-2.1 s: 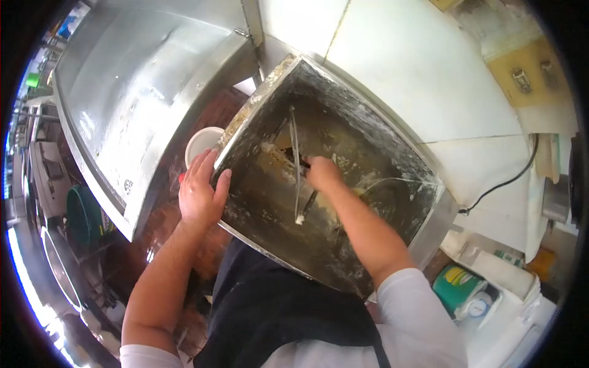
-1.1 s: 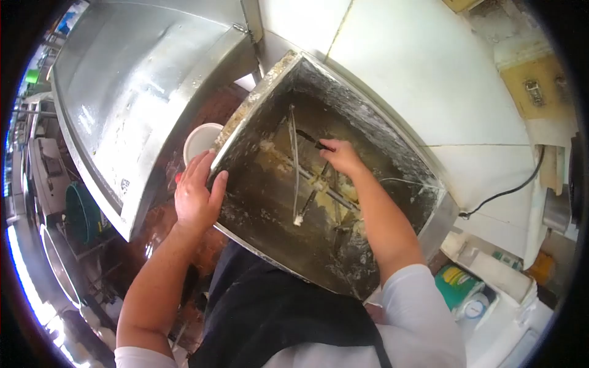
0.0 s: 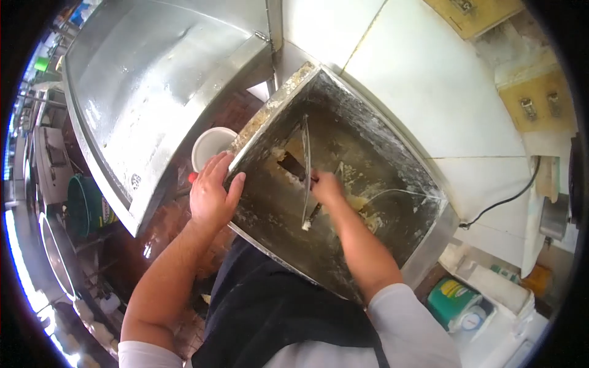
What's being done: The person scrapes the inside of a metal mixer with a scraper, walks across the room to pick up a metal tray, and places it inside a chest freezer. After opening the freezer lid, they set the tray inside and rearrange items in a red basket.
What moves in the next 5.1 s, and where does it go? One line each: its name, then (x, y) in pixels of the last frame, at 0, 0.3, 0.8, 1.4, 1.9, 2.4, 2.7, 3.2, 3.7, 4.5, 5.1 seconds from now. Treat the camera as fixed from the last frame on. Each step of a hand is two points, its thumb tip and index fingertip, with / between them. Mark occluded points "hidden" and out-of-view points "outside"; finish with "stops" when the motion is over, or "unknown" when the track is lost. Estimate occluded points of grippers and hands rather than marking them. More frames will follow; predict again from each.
metal scraper with black handle: (299, 171) (332, 181) (300, 173) (294, 168) (290, 166) (295, 168) (331, 185) (350, 213) (344, 196) (323, 206) (327, 190)
right hand: (309, 177)/(310, 168) (335, 189)/(339, 172) (315, 187)/(311, 174) (305, 174)/(293, 168) (319, 179)/(300, 169) (313, 178)/(299, 167) (344, 192)/(339, 184) (356, 223)/(356, 221) (353, 209)/(353, 197) (332, 217)/(331, 208) (343, 198)/(340, 195)

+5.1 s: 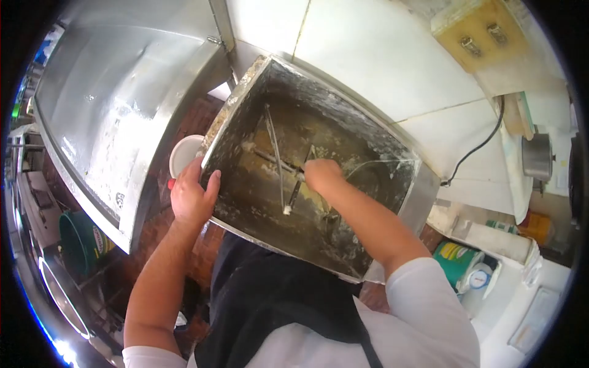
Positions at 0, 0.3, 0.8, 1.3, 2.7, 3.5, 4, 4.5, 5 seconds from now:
metal scraper with black handle: (300, 172) (295, 164) (303, 157) (301, 159) (304, 216) (317, 204) (330, 213) (309, 210) (324, 188)
right hand: (317, 177)/(314, 175) (304, 168)/(306, 166) (317, 156)/(316, 155) (313, 155)/(309, 148) (312, 224)/(319, 223) (326, 213)/(330, 215) (324, 225)/(330, 232) (318, 210)/(330, 217) (330, 193)/(337, 191)

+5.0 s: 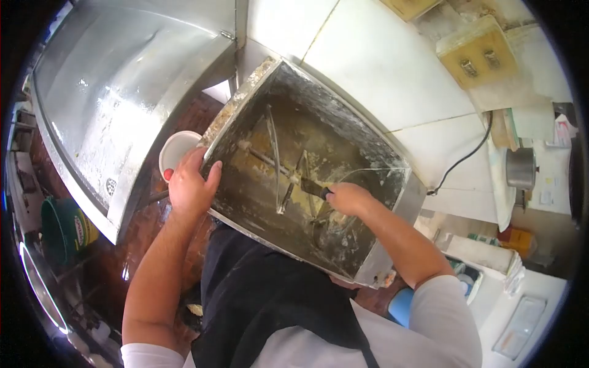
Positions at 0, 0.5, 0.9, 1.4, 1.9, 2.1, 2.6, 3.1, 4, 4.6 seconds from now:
metal scraper with black handle: (318, 190) (316, 177) (312, 164) (297, 162) (303, 184) (303, 183) (308, 187) (306, 195) (302, 192) (302, 191)
left hand: (216, 163)/(203, 147) (215, 163)/(203, 148) (215, 163)/(205, 149) (215, 163)/(204, 149) (216, 162)/(206, 148) (216, 163)/(207, 149) (217, 163)/(204, 149) (246, 112)/(232, 95) (246, 109)/(235, 99) (246, 109)/(236, 101)
right hand: (325, 195)/(331, 194) (326, 178)/(328, 176) (318, 157)/(321, 156) (311, 160)/(311, 156) (311, 189)/(322, 187) (312, 191)/(324, 186) (311, 193)/(322, 193) (312, 210)/(314, 194) (308, 210)/(310, 195) (306, 209)/(309, 194)

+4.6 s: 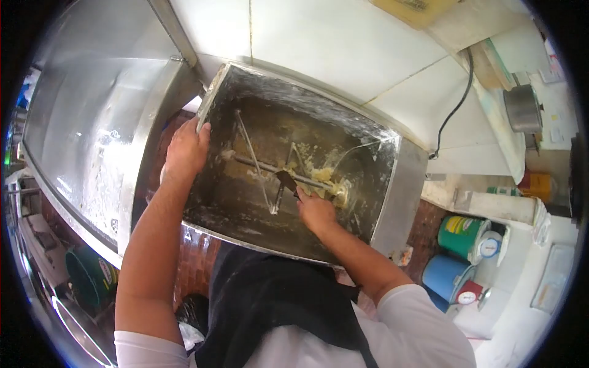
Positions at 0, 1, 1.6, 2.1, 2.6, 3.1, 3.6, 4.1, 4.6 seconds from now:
metal scraper with black handle: (292, 186) (296, 172) (301, 184) (304, 176) (304, 177) (320, 173) (313, 179) (320, 179) (308, 172)
right hand: (300, 203)/(299, 187) (306, 181)/(306, 174) (309, 198)/(310, 185) (312, 190)/(310, 177) (311, 190)/(310, 175) (332, 193)/(325, 176) (325, 189)/(322, 180) (320, 190)/(325, 184) (322, 187)/(325, 189)

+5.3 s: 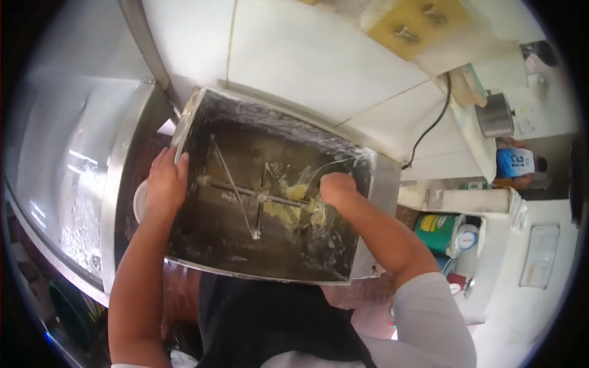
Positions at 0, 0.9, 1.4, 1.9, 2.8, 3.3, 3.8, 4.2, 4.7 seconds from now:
metal scraper with black handle: (316, 189) (314, 185) (311, 190) (310, 220) (328, 213) (323, 226) (312, 225) (315, 216) (326, 209)
right hand: (329, 193)/(329, 192) (325, 178)/(326, 176) (325, 187)/(327, 187) (327, 216)/(328, 215) (334, 205)/(340, 210) (333, 219)/(334, 215) (320, 222)/(324, 219) (327, 204)/(331, 205) (332, 203)/(338, 199)

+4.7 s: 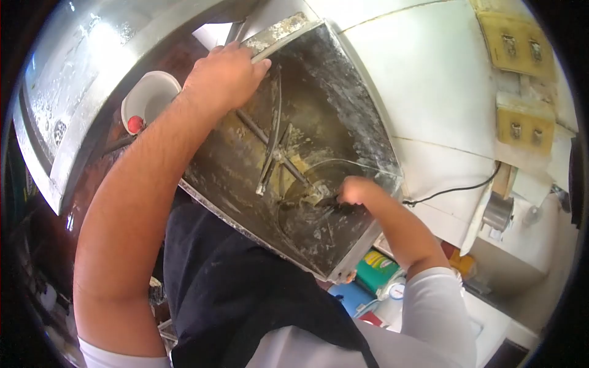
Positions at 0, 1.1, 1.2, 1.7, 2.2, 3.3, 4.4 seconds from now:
metal scraper with black handle: (332, 201) (334, 201) (336, 200) (328, 206) (317, 206) (321, 213) (311, 205)
right hand: (343, 199)/(347, 198) (342, 200)/(346, 194) (343, 201)/(348, 194) (340, 200)/(344, 194) (327, 202)/(332, 201) (337, 212)/(338, 209) (326, 205)/(329, 203)

